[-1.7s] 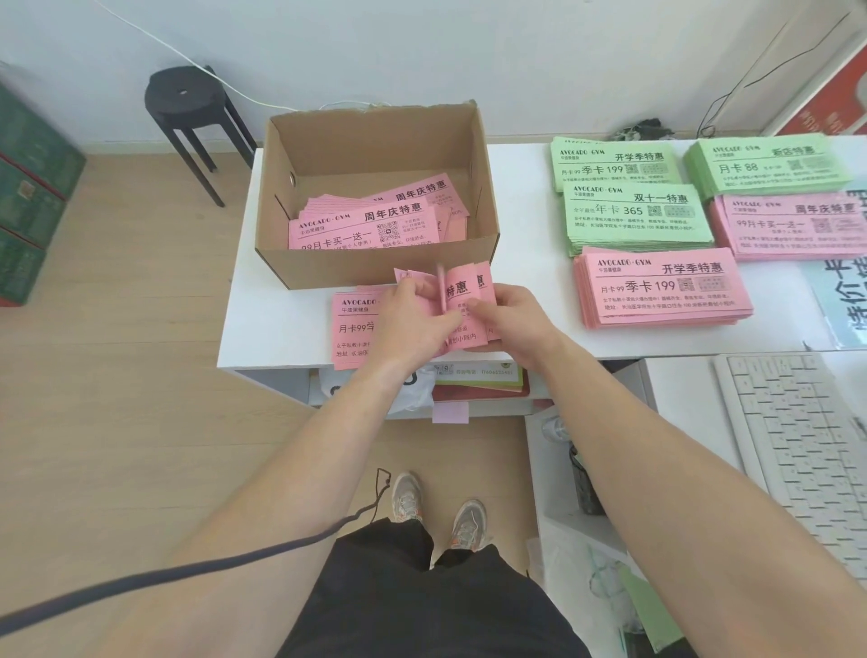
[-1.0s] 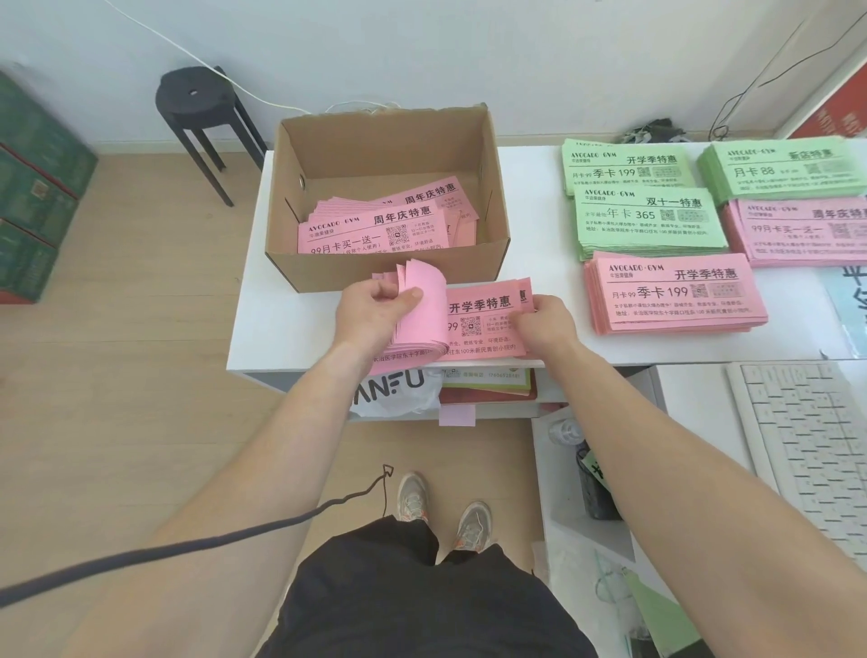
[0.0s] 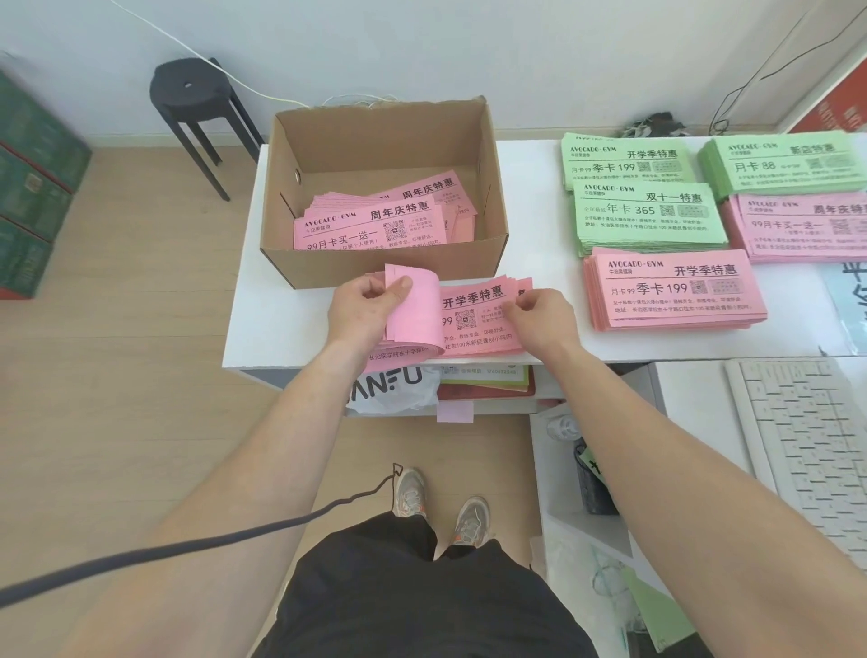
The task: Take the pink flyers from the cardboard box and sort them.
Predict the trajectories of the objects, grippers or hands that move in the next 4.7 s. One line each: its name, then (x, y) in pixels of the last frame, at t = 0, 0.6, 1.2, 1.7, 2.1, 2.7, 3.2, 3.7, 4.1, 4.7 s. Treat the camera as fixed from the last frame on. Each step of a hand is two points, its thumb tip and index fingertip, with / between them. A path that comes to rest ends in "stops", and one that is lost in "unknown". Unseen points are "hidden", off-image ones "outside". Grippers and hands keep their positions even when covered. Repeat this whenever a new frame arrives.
stack of pink semester-card flyers: (410, 320) (409, 323) (419, 322) (416, 320) (414, 323) (420, 320) (425, 323) stops
left hand: (407, 278)/(394, 306) (398, 284)/(398, 301) (427, 300)/(440, 295) (431, 294)/(411, 268) (433, 292)/(436, 294) (429, 288)/(436, 297) (433, 291)/(439, 301) (426, 291)/(432, 299) (422, 286)/(429, 295) (439, 284)/(447, 295)
right hand: (509, 301)/(505, 313) (525, 302)/(510, 324) (500, 304)/(470, 290) (456, 289)/(450, 286) (449, 291)/(447, 292) (494, 301)/(477, 296) (535, 282)/(504, 299) (530, 304)/(507, 307) (531, 290)/(521, 301) (465, 317)/(468, 299)

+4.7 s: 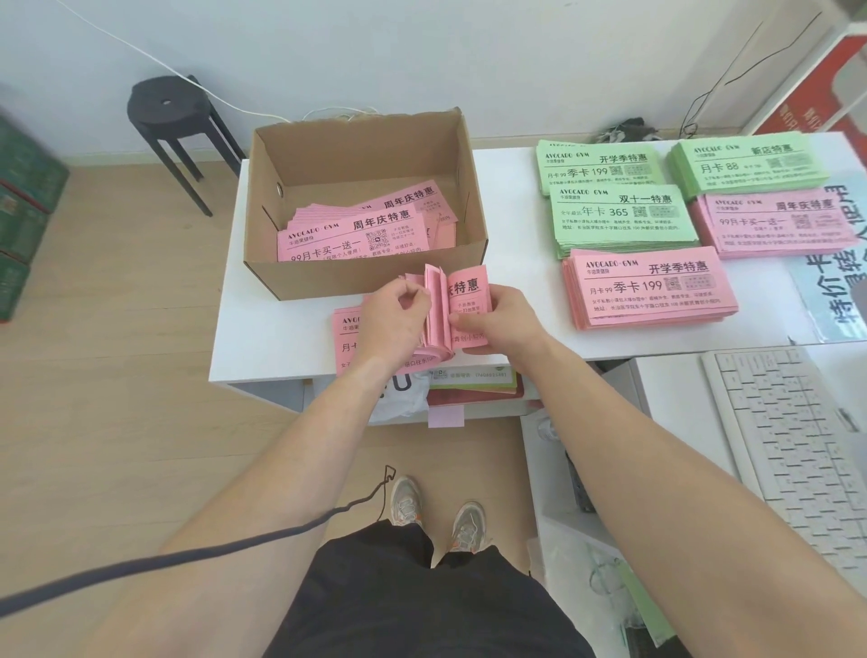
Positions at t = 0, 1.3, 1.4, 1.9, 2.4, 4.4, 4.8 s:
stack of pink semester-card flyers: (413, 328) (402, 329) (399, 329) (378, 332) (377, 338) (496, 315) (494, 317)
pink anniversary flyer: hidden (466, 320) (466, 318) (494, 274) (530, 249) (775, 219) (784, 216)
left hand: (423, 290)/(431, 301) (412, 292)/(407, 291) (408, 289)/(403, 288) (386, 285)/(387, 283) (383, 295)/(382, 295) (542, 275)/(537, 277) (546, 275)/(537, 277)
right hand: (450, 322)/(452, 303) (498, 316)/(512, 312) (506, 311)/(516, 311) (553, 254)/(556, 259) (612, 255)/(610, 258) (833, 230)/outside (752, 229)/(763, 217)

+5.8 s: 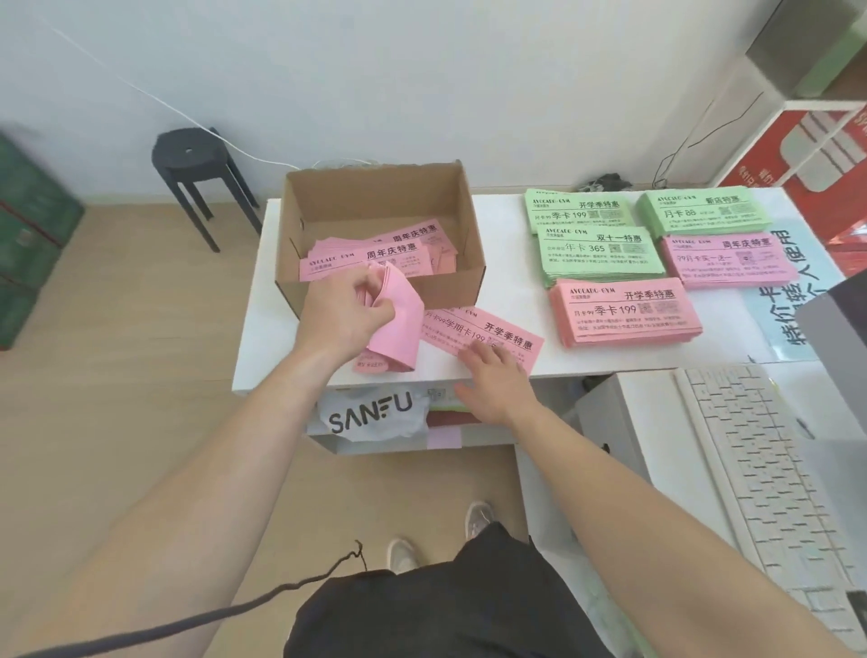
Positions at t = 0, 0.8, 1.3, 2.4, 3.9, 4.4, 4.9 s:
stack of pink semester-card flyers: (390, 326) (414, 328) (430, 344) (426, 346) (407, 336) stops
pink anniversary flyer: hidden hidden hidden hidden (460, 353) (463, 342) (510, 319)
stack of mixed pink flyers: (477, 338) (458, 357) (472, 354) (496, 347) (532, 331) stops
left hand: (383, 304)/(374, 303) (423, 305)/(421, 301) (451, 325)/(445, 332) (446, 320)/(453, 328) (389, 293)/(399, 300) (385, 279)/(392, 286) (398, 278)/(401, 278)
right hand: (459, 385)/(461, 352) (489, 409)/(474, 369) (509, 378)/(493, 359) (544, 366)/(524, 354) (492, 336)/(494, 329) (491, 309)/(495, 308) (559, 285)/(554, 286)

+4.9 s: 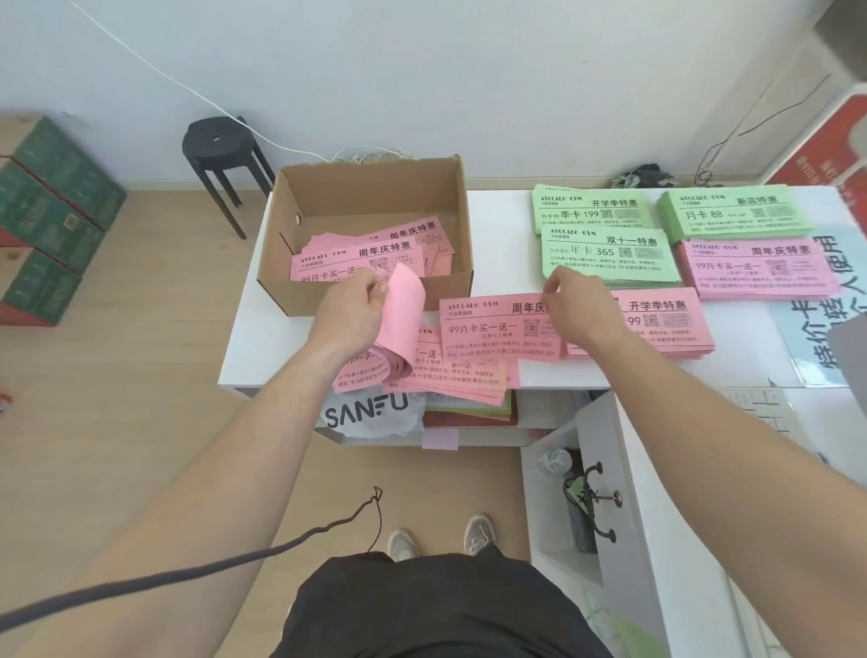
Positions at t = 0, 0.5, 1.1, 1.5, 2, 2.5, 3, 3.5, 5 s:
stack of pink semester-card flyers: (387, 336) (406, 343) (394, 343) (378, 340) (377, 348) (383, 354) stops
pink anniversary flyer: (500, 327) (563, 325) (487, 357) (447, 362) (447, 366) (458, 369) (463, 367) (464, 365) hidden
left hand: (377, 282)/(384, 281) (396, 291)/(403, 291) (376, 293)/(382, 298) (357, 302)/(365, 308) (354, 321)/(358, 336) (369, 333)/(373, 348) (411, 344)/(412, 358) (418, 350)/(423, 364) (429, 352)/(428, 367)
right hand: (554, 293)/(549, 293) (616, 292)/(608, 286) (533, 333)/(530, 323) (472, 368)/(485, 337) (469, 371)/(491, 345) (494, 386)/(513, 376) (460, 383)/(450, 377) (450, 371)/(441, 365) (471, 373)/(456, 366)

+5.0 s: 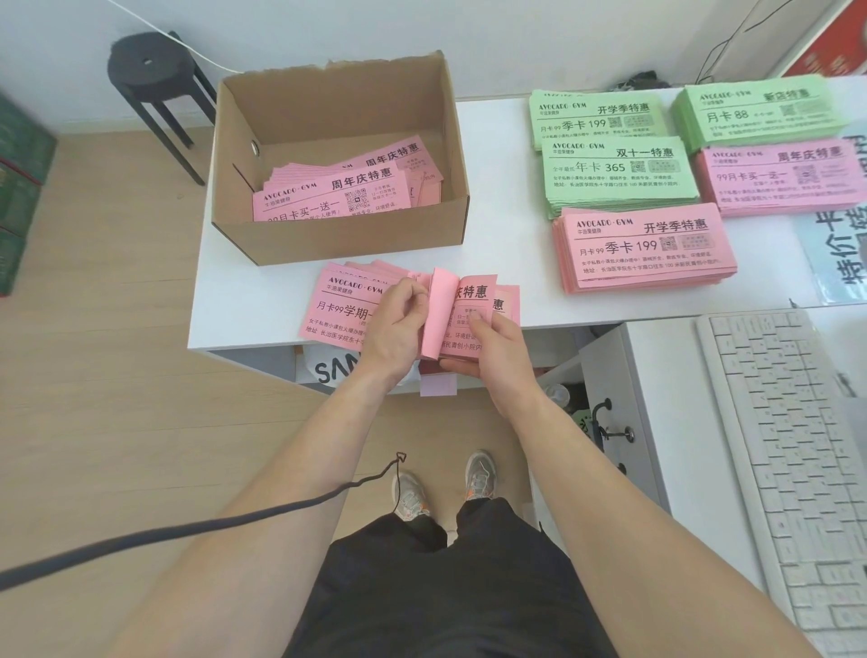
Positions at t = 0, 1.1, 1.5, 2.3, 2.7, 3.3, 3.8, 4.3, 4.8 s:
stack of pink semester-card flyers: (374, 309) (364, 302) (329, 303) stops
stack of mixed pink flyers: (469, 316) (458, 312) (448, 307) (453, 302) (454, 298) (453, 293) (453, 297) (459, 302) (452, 301)
left hand: (424, 296)/(423, 313) (438, 311)/(449, 295) (416, 310)/(421, 296) (449, 302)/(436, 292) (447, 285)/(444, 306) (475, 296)/(473, 305) (494, 302)/(476, 295) (454, 296)/(445, 276) (394, 291)/(403, 279)
right hand: (472, 316)/(455, 309) (471, 319)/(458, 316) (495, 320)/(483, 311) (475, 310)/(468, 300) (486, 299)/(501, 269) (497, 278)/(489, 306) (505, 289)/(501, 309) (496, 284)/(503, 298) (515, 284)/(503, 295)

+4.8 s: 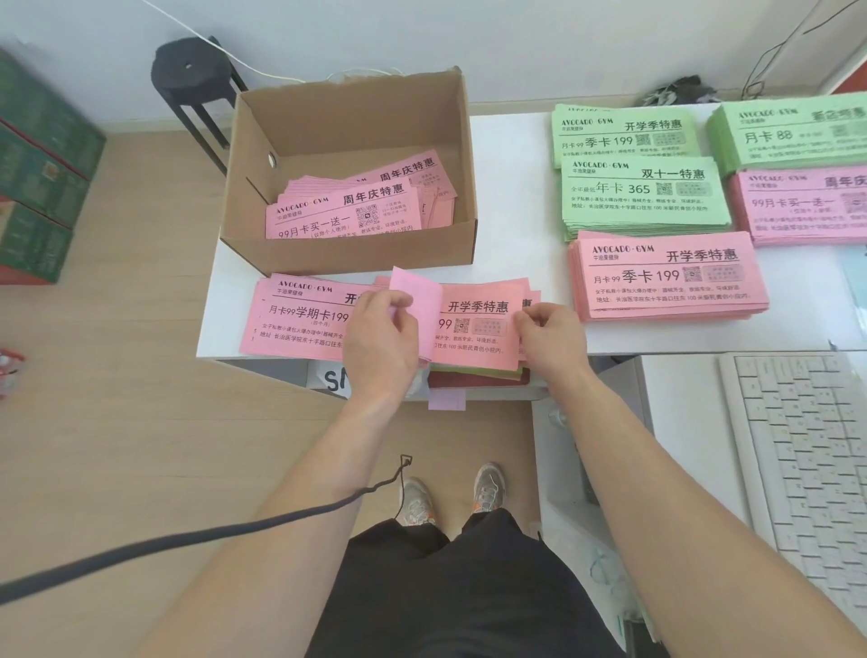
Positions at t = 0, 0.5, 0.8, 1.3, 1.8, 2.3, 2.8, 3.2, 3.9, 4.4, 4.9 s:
left hand: (396, 313)/(406, 300) (495, 354)/(467, 301) (488, 364)/(471, 302) (446, 317)/(440, 341) (407, 309)/(396, 335) (468, 331)/(468, 319) (493, 364)/(468, 307) (476, 315)/(475, 316) (459, 304)/(434, 334) (373, 305)/(392, 295) (425, 304)/(427, 289)
right hand: (523, 310)/(511, 320) (495, 300)/(498, 313) (490, 298)/(501, 313) (506, 291)/(504, 308) (514, 309)/(510, 315) (491, 301)/(499, 312) (475, 295)/(485, 313) (465, 297)/(469, 310) (480, 286)/(494, 325) (512, 309)/(513, 312) (501, 304)/(488, 297)

